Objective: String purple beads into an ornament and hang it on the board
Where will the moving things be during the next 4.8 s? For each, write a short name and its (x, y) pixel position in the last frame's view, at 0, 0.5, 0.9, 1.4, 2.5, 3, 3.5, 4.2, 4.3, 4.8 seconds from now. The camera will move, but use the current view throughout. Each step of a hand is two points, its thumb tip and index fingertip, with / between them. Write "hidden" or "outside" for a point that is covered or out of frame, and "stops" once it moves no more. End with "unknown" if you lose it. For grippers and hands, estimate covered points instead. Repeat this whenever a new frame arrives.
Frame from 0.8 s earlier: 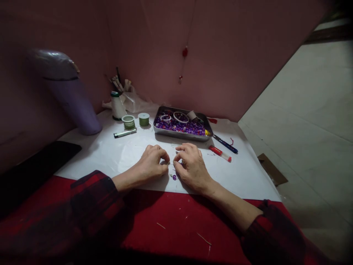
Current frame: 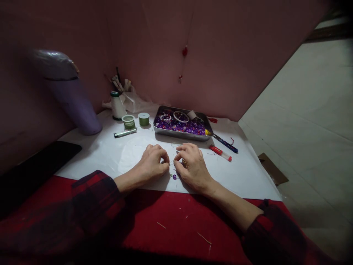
gold and purple bead ornament: (180, 164) (181, 164) (179, 165) (179, 165) (180, 166) (182, 166) (186, 161) (185, 159) (185, 159) (182, 159)
left hand: (166, 163)/(168, 165) (164, 164)/(166, 166) (165, 162)/(167, 167) (168, 163)/(170, 165) (167, 164)/(169, 167) (163, 159)/(169, 160) (162, 157)/(164, 157) (165, 156)/(170, 153) (172, 160)/(180, 152) (178, 162)/(191, 153)
right hand: (178, 161)/(176, 163) (179, 161)/(174, 158) (174, 163)/(172, 164) (175, 163)/(174, 165) (176, 163)/(174, 165) (184, 154)/(180, 154) (192, 145)/(190, 154) (181, 143)/(182, 147) (180, 141)/(181, 145) (188, 116)/(188, 121)

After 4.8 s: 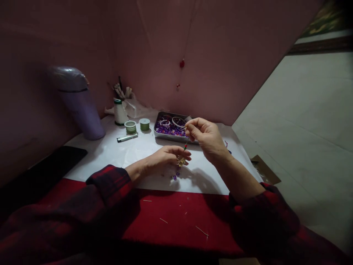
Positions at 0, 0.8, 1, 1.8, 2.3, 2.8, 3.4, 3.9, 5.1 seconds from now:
gold and purple bead ornament: (181, 160) (189, 148) (193, 147) (185, 148) (178, 162) (181, 160) stops
left hand: (178, 163)/(190, 156) (200, 126)/(214, 130) (201, 122)/(218, 132) (192, 159)/(192, 146) (185, 157)/(181, 158) (180, 160)/(177, 154) (174, 164)/(175, 162) (172, 164)/(174, 165) (176, 163)/(177, 167)
right hand: (186, 123)/(187, 127) (207, 30)/(206, 53) (212, 15)/(213, 43) (215, 92)/(214, 101) (193, 142)/(191, 141) (176, 168)/(177, 158) (177, 167)/(179, 160) (180, 165)/(182, 160) (182, 167)/(178, 156)

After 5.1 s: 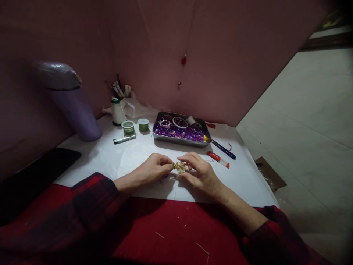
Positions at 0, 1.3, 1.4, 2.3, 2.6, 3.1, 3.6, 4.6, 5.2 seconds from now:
gold and purple bead ornament: (181, 167) (175, 152) (176, 152) (175, 145) (176, 139) (174, 139) (177, 136) (174, 144) (174, 129)
left hand: (175, 169)/(176, 173) (176, 160)/(178, 162) (174, 161)/(177, 163) (155, 145)/(158, 140) (156, 144)/(158, 142) (174, 118)/(180, 116) (178, 116)/(185, 121) (190, 131)/(183, 139) (188, 117)/(186, 123)
right hand: (181, 174)/(178, 161) (189, 130)/(192, 141) (190, 129)/(191, 140) (191, 111)/(193, 125) (190, 106)/(194, 121) (186, 109)/(189, 121) (188, 107)/(191, 119) (194, 124)/(200, 133) (204, 125)/(202, 132)

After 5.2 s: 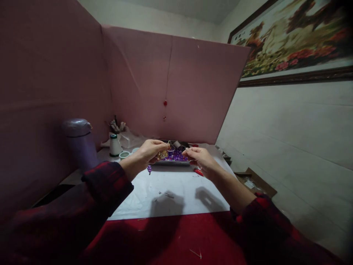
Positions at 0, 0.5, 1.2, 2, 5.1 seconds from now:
gold and purple bead ornament: (163, 155) (170, 178) (170, 127) (169, 113) (163, 102)
left hand: (171, 145)/(171, 149) (181, 168)/(177, 175) (180, 120)/(175, 126) (174, 105)/(173, 109) (166, 92)/(167, 93)
right hand: (184, 149)/(183, 154) (180, 150)/(182, 151) (182, 99)/(187, 101) (184, 86)/(188, 87) unknown

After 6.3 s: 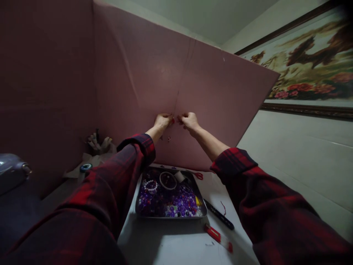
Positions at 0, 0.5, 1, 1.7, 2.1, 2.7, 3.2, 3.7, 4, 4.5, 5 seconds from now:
left hand: (173, 115)/(173, 121) (165, 121)/(169, 121) (168, 127)/(167, 123) (164, 129)/(164, 124) (164, 129)/(166, 125) (164, 126)/(165, 127) (164, 127)/(165, 129) (165, 126)/(165, 129) (165, 124)/(166, 126) (166, 124)/(167, 128) (168, 127)/(166, 131)
right hand: (179, 116)/(179, 120) (173, 124)/(173, 128) (172, 128)/(172, 130) (164, 121)/(164, 126) (166, 119)/(167, 125) (164, 120)/(166, 125) (167, 128)/(166, 127) (163, 120)/(164, 124) (163, 118)/(165, 122) (166, 120)/(166, 125) (165, 121)/(165, 126)

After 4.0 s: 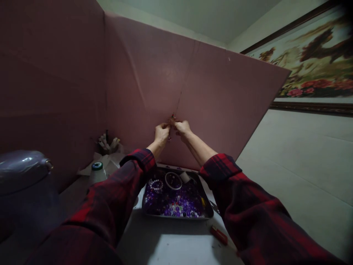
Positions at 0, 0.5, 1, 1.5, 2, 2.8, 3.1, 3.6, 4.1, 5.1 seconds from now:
gold and purple bead ornament: (170, 126) (172, 126) (171, 127) (170, 125) (171, 126) (173, 127) (174, 128) (177, 129) (172, 130) (173, 128)
left hand: (171, 125)/(171, 127) (172, 124)/(172, 129) (174, 127)/(171, 131) (170, 128)/(170, 129) (170, 131)/(170, 128) (171, 134)/(172, 127) (173, 132)/(174, 127) (178, 131)/(178, 128) (177, 130)/(174, 127) (173, 123)/(174, 125)
right hand: (169, 119)/(171, 123) (172, 120)/(172, 126) (171, 122)/(170, 126) (171, 124)/(170, 127) (175, 133)/(173, 132) (179, 134)/(177, 134) (184, 137)/(182, 138) (193, 148)/(191, 148) (197, 161)/(195, 160) (196, 166)/(191, 166)

